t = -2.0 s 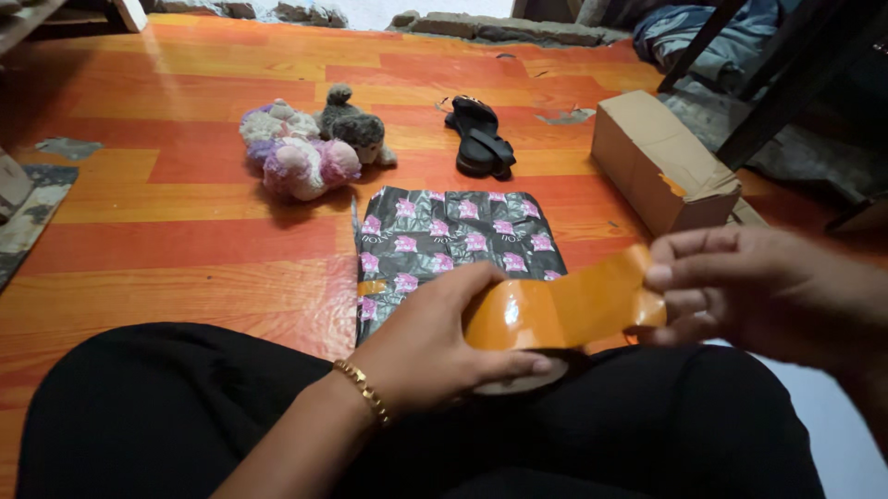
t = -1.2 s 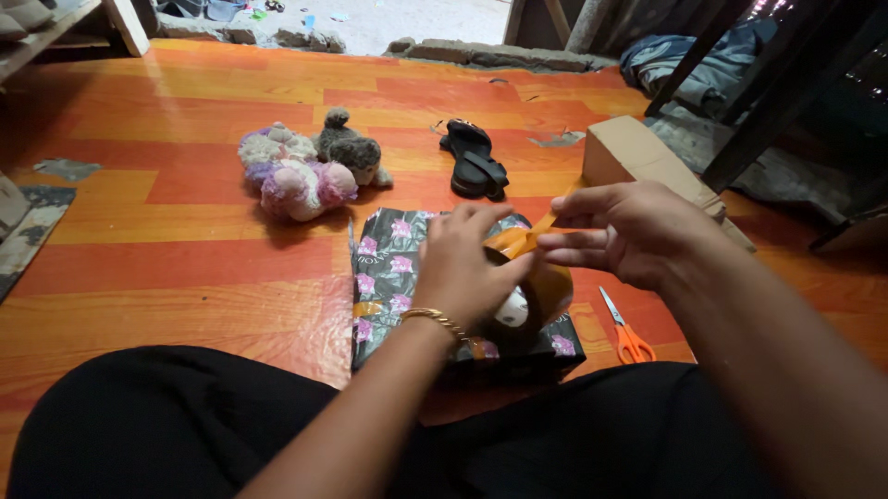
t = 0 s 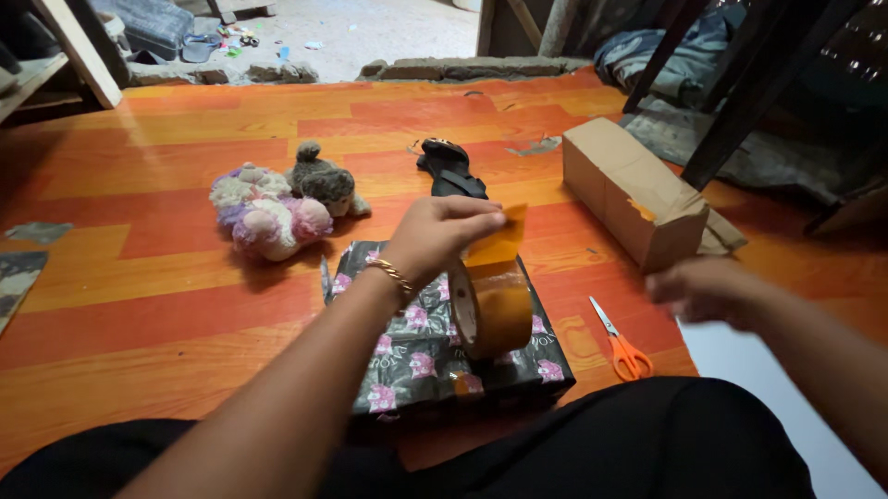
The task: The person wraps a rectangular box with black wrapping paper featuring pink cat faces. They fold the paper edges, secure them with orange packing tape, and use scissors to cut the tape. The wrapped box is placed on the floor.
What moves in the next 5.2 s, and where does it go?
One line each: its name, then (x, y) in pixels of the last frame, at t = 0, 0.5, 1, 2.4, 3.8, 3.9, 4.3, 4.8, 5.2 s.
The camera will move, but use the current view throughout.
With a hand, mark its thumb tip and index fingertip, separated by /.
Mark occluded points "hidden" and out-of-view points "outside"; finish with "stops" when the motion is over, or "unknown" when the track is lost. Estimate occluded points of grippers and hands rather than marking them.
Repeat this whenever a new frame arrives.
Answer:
brown cardboard box: (633, 191) (633, 191) (633, 191) (640, 192) (622, 231) (627, 232) (633, 233) (639, 232) (639, 237)
left hand: (495, 222)/(500, 219) (473, 244)/(495, 216) (481, 251)/(491, 214) (494, 227)/(493, 215) (485, 225)/(481, 210) (484, 225)/(480, 210) stops
right hand: (651, 289)/(654, 288) (643, 383)/(661, 380) (650, 378)/(655, 365) (663, 257)/(729, 204) (633, 279)/(646, 215) (596, 294)/(605, 228) (606, 305)/(610, 228) (627, 300)/(629, 222) (629, 334)/(630, 322)

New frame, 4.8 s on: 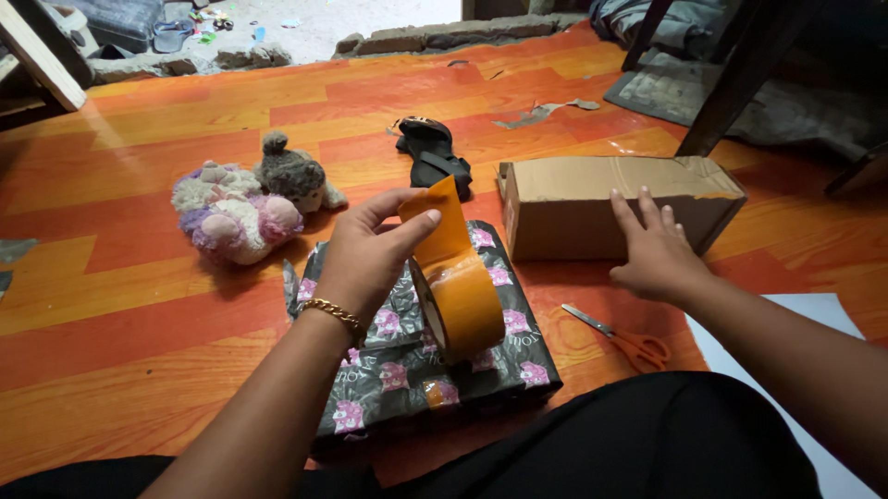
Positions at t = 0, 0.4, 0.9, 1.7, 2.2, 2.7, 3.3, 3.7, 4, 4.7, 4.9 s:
orange packing tape roll: (458, 308) (456, 306) (462, 310) (461, 282) (485, 306) (494, 334) (510, 335) (515, 337) (519, 342) (602, 283) (599, 287)
left hand: (434, 213)/(433, 193) (432, 215)/(433, 194) (438, 222)/(439, 195) (398, 180)/(403, 189) (396, 198)/(392, 218) (422, 209)/(422, 211) (440, 193)/(423, 189) (440, 184)/(427, 182) (436, 139)/(424, 134) (528, 133)/(517, 139) (542, 158)/(529, 157)
right hand: (617, 275)/(617, 188) (621, 310)/(623, 296) (624, 326)/(632, 308) (442, 321)/(476, 255) (453, 326)/(494, 247) (451, 341)/(506, 290) (469, 345)/(523, 296) (476, 343)/(529, 300) (476, 340)/(528, 286) (578, 286)/(637, 230) (580, 278)/(633, 240)

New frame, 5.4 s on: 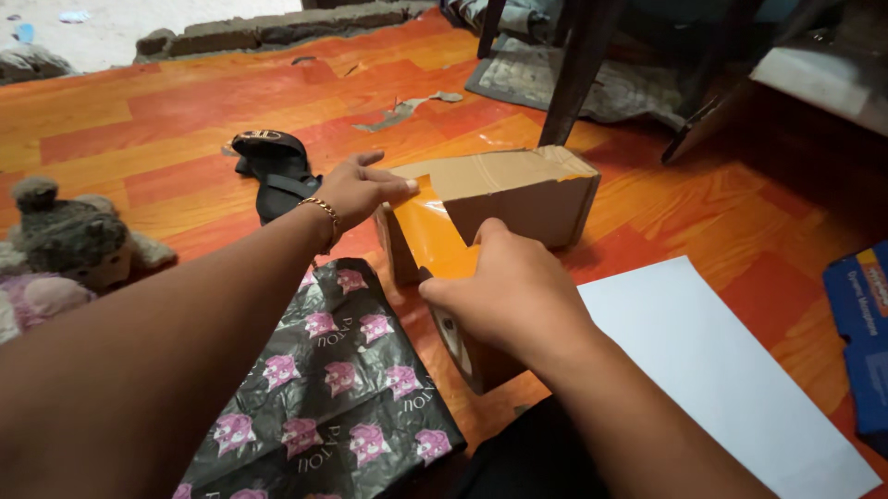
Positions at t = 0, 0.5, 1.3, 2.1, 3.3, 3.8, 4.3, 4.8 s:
orange packing tape roll: (466, 322) (467, 318) (466, 323) (461, 342) (480, 344) stops
orange-handled scissors: hidden hidden hidden hidden hidden (534, 336) (539, 309) (562, 281)
left hand: (409, 187)/(402, 179) (423, 184)/(419, 176) (423, 186)/(422, 176) (430, 213)/(391, 147) (460, 301)/(444, 313) (468, 322)/(449, 323) (472, 327)/(457, 331) (470, 333)/(452, 336)
right hand: (430, 293)/(483, 262) (435, 287)/(489, 258) (432, 288)/(486, 259) (429, 308)/(483, 279) (483, 284)/(477, 297) (551, 351)/(551, 330) (564, 319)/(561, 301) (569, 300)/(554, 287)

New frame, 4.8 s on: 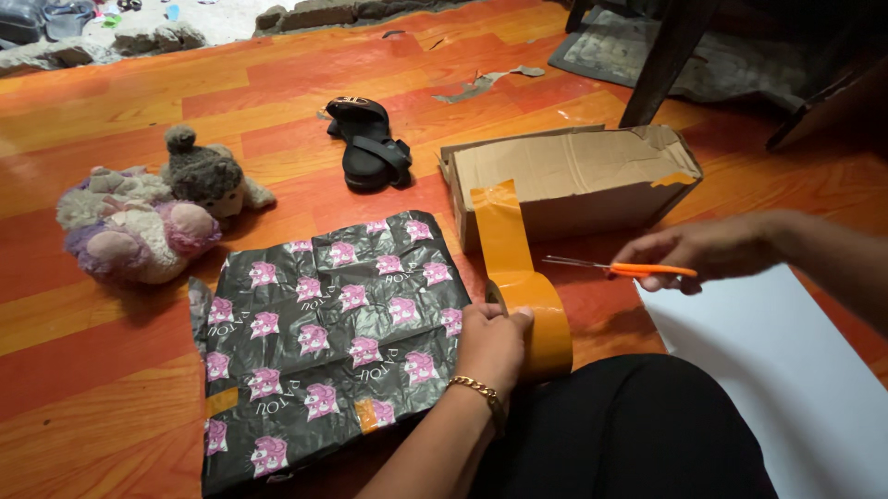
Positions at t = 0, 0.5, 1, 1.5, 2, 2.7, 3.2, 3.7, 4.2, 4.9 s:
orange packing tape roll: (534, 326) (538, 332) (542, 336) (543, 344) (533, 341) (533, 341) (533, 341) (547, 336) (542, 347) (539, 346)
orange-handled scissors: (627, 269) (610, 274) (606, 276) (601, 278) (597, 276) (613, 273) (607, 309) (631, 285) (611, 280) (597, 277)
left hand: (526, 309)/(507, 310) (533, 325)/(503, 318) (527, 334)/(494, 321) (523, 340)/(497, 326) (515, 303)/(469, 234) (513, 295)/(471, 241) (504, 261)/(493, 257) (522, 291)/(476, 226) (551, 343)/(532, 316) (545, 343)/(531, 317)
right hand: (632, 289)/(617, 276) (625, 295)/(600, 280) (624, 295)/(598, 279) (624, 296)/(588, 281) (624, 297)/(582, 283) (628, 296)/(606, 275) (632, 335)/(624, 294) (638, 303)/(629, 293) (623, 307)/(602, 287) (623, 295)/(582, 280)

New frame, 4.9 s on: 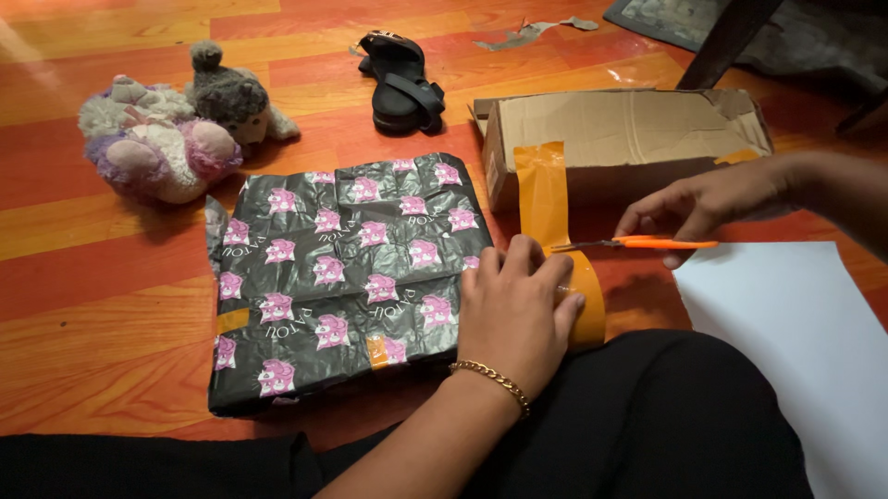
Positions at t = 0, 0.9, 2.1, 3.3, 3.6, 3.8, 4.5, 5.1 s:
orange packing tape roll: (574, 299) (575, 301) (557, 301) stops
orange-handled scissors: (635, 243) (631, 239) (635, 242) (634, 242) (628, 244) (626, 242) (616, 243) (614, 242)
left hand: (576, 300)/(565, 271) (577, 304)/(567, 274) (539, 252)/(570, 220) (545, 261)/(570, 202) (545, 261)/(566, 200) stops
right hand: (662, 264)/(617, 245) (656, 256)/(625, 245) (662, 263)/(628, 245) (656, 268)/(625, 246) (651, 268)/(616, 251) (648, 266)/(615, 247) (640, 267)/(600, 245) (626, 262)/(599, 245)

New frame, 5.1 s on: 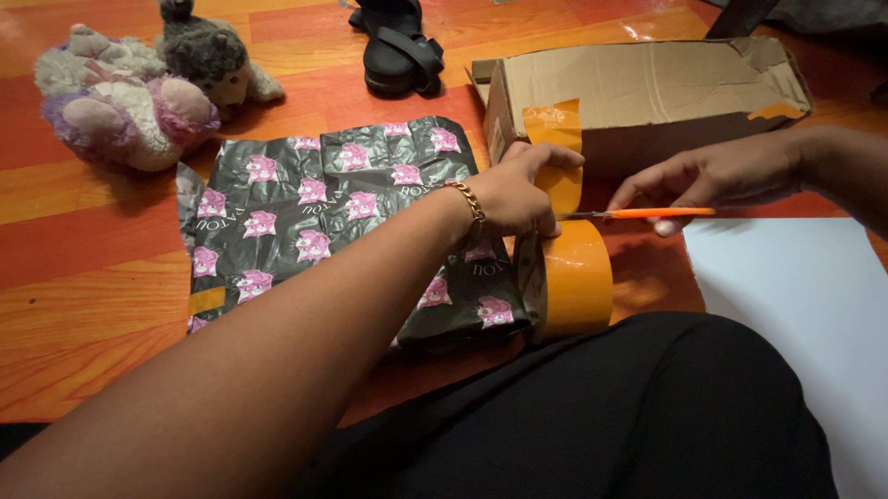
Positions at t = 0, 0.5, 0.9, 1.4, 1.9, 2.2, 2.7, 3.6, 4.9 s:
orange-handled scissors: (627, 213) (627, 214) (627, 213) (619, 210) (618, 210) (616, 212) (619, 209) (686, 239) (661, 278)
left hand: (552, 232)/(578, 161) (552, 235)/(578, 166) (552, 234)/(579, 165) (553, 233)/(581, 161) (552, 236)/(576, 163) (552, 234)/(577, 163) (550, 235)/(579, 158) (561, 233)/(579, 152) (570, 148)/(553, 117)
right hand: (640, 235)/(610, 217) (649, 236)/(615, 221) (652, 234)/(615, 218) (638, 232)/(599, 217) (641, 231)/(608, 217) (640, 232)/(600, 219) (639, 233)/(599, 221) (700, 266)/(699, 238) (706, 170)/(679, 65)

